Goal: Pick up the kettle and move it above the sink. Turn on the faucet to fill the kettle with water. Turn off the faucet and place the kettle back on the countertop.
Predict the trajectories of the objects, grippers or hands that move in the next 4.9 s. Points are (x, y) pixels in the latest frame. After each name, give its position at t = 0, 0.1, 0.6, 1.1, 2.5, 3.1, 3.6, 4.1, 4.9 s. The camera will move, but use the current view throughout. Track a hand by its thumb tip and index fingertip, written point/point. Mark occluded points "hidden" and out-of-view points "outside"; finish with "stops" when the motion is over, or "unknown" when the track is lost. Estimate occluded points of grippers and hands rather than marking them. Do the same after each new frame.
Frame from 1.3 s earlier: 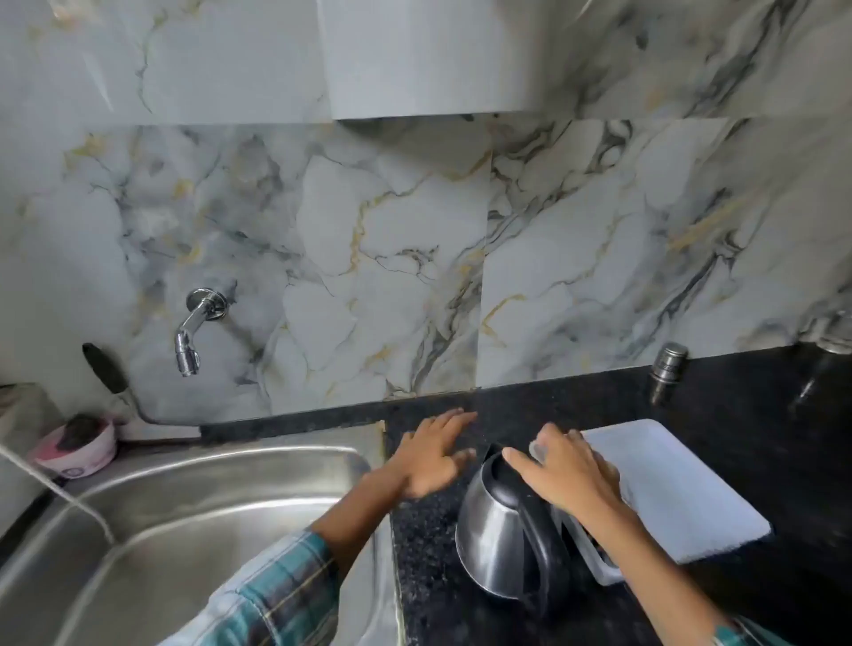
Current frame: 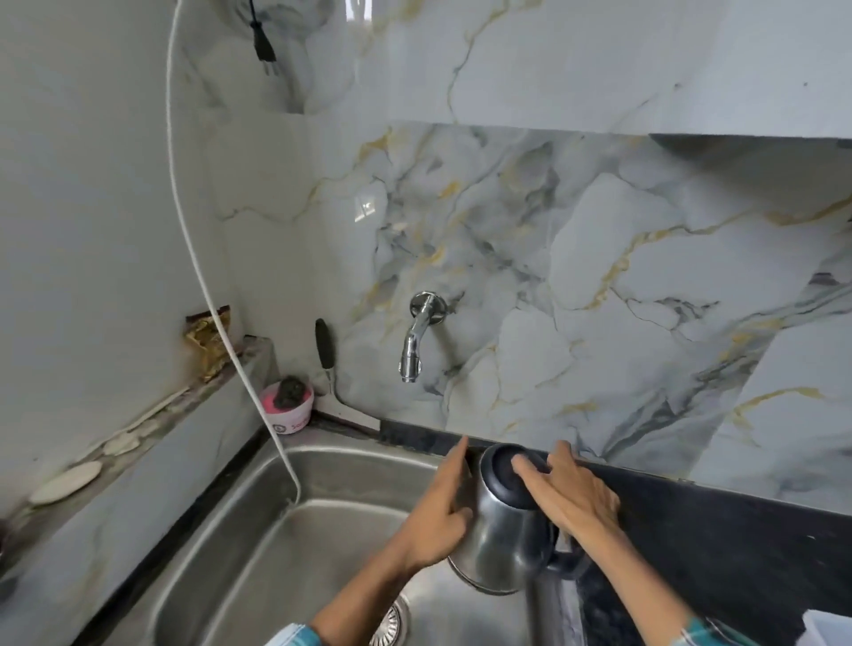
steel electric kettle with black lid and handle: (506, 522) (498, 519) (483, 516) (442, 479) (432, 483) (434, 499) (433, 476) (446, 484) outside
left hand: (468, 511)/(463, 437) (467, 509)/(462, 435) (457, 506)/(455, 441) (455, 378)/(426, 391) (443, 367)/(448, 326) (444, 367)/(444, 324) (437, 376)/(447, 378) (451, 365)/(433, 373) (794, 617)/(765, 591)
right hand: (517, 456)/(547, 466) (519, 456)/(542, 471) (492, 433)/(517, 455) (487, 386)/(496, 410) (474, 386)/(481, 412) (482, 398)/(484, 416) (482, 387)/(483, 405) (479, 394)/(497, 415) outside

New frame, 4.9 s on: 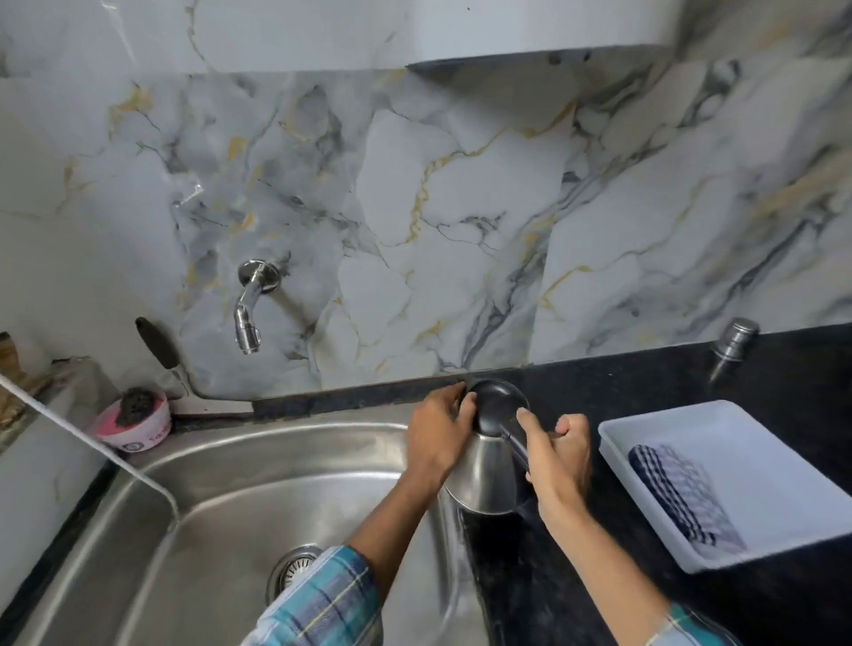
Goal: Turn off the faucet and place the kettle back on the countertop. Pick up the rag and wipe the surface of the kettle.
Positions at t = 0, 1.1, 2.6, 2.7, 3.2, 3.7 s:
steel electric kettle with black lid and handle: (490, 450) (547, 478) (546, 471) (546, 471) (546, 473) (541, 482)
dark and white checkered rag: (683, 497) (642, 468) (498, 406) (490, 410) (587, 475) (632, 463)
left hand: (472, 393)/(466, 387) (551, 459)/(516, 419) (528, 446)/(500, 410) (527, 447)/(500, 412) (533, 445)/(503, 412) (524, 448)/(494, 414)
right hand: (516, 406)/(546, 430) (620, 470)/(649, 460) (500, 400)/(496, 416) (502, 406)/(491, 417) (569, 453)/(553, 440) (620, 446)/(608, 438)

